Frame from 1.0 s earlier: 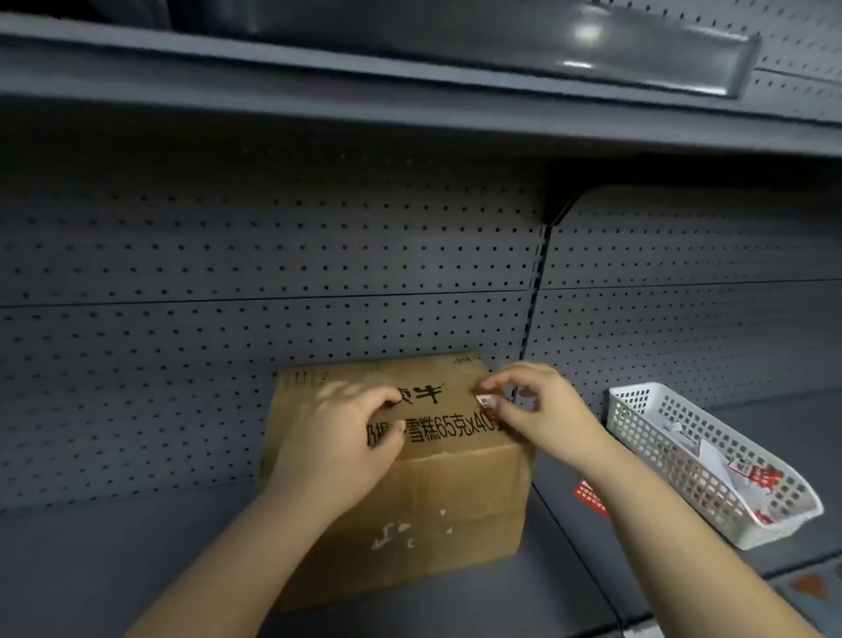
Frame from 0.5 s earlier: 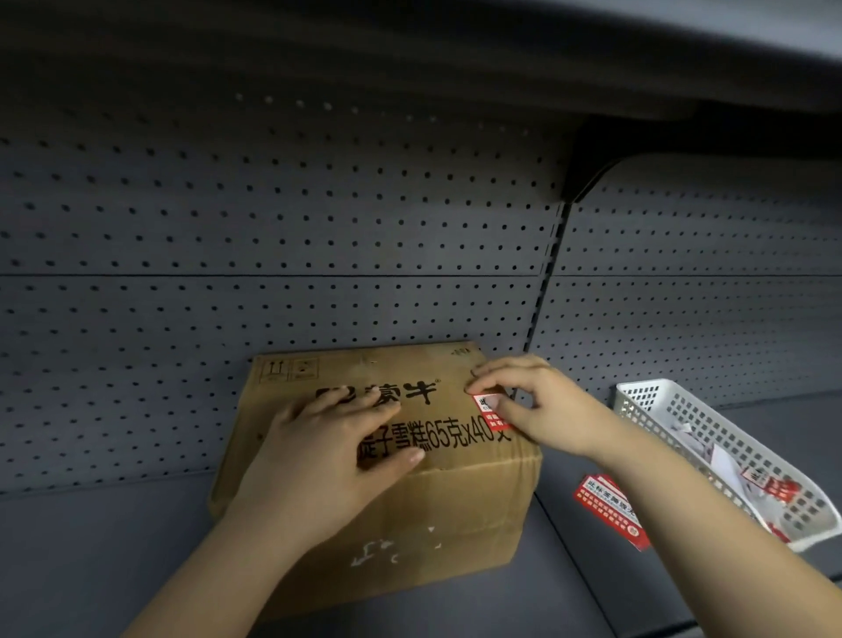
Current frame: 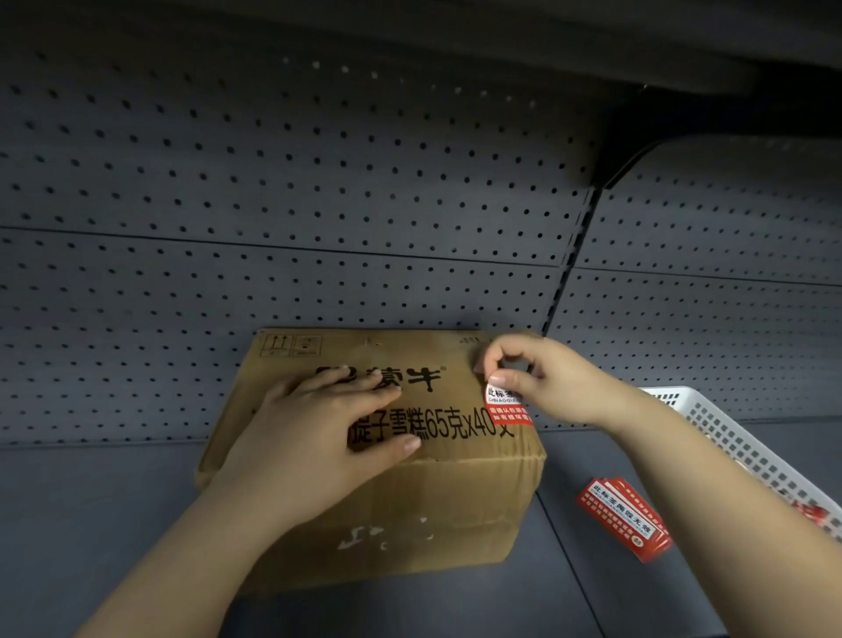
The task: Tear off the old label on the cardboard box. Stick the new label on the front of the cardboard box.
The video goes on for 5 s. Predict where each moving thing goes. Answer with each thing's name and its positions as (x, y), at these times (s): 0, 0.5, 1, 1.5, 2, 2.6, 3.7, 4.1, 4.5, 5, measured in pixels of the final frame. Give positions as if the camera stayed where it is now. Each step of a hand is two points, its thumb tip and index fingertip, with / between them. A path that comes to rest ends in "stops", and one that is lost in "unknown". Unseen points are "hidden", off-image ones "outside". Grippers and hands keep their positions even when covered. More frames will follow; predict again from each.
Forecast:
red and white sticker label: (508, 406) (540, 393) (554, 415) (552, 431) (573, 438) (413, 634) (395, 552) (392, 541) stops
left hand: (422, 436)/(410, 374) (426, 441)/(412, 385) (428, 444)/(415, 387) (430, 447)/(413, 388) (419, 422)/(410, 381) (388, 595)/(397, 603) (374, 569)/(358, 538) (372, 556)/(335, 536) (372, 552)/(332, 550) (373, 548)/(331, 550)
right hand: (487, 379)/(489, 382) (551, 359)/(543, 366) (562, 386)/(566, 390) (554, 415)/(558, 415) (596, 422)/(610, 418) (402, 615)/(393, 583) (422, 553)/(418, 577) (422, 542)/(416, 565) stops

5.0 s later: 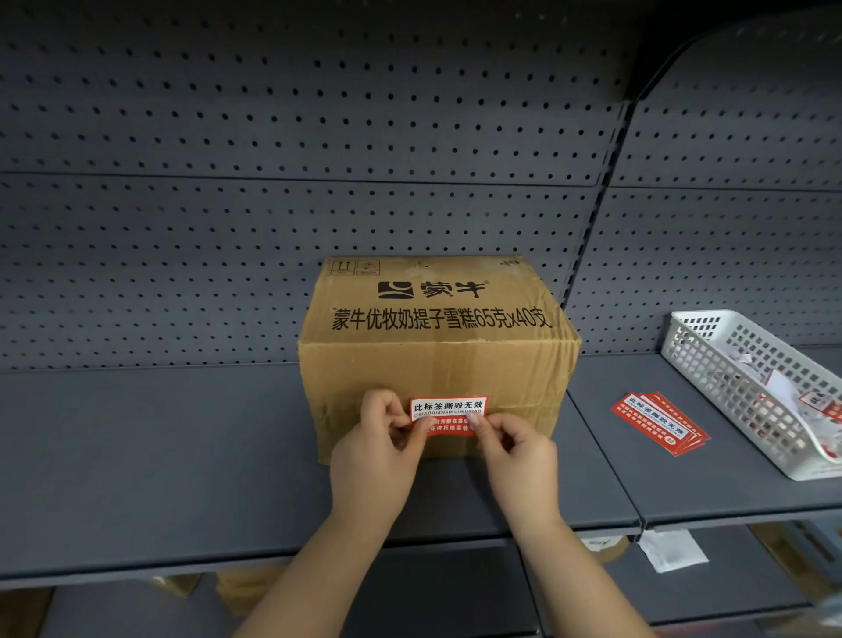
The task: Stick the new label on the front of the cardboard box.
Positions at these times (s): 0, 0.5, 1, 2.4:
left hand: (433, 421)/(401, 416) (437, 426)/(402, 428) (424, 435)/(387, 436) (407, 441)/(368, 457)
right hand: (472, 416)/(472, 437) (464, 422)/(480, 448) (466, 432)/(496, 449) (465, 428)/(497, 448)

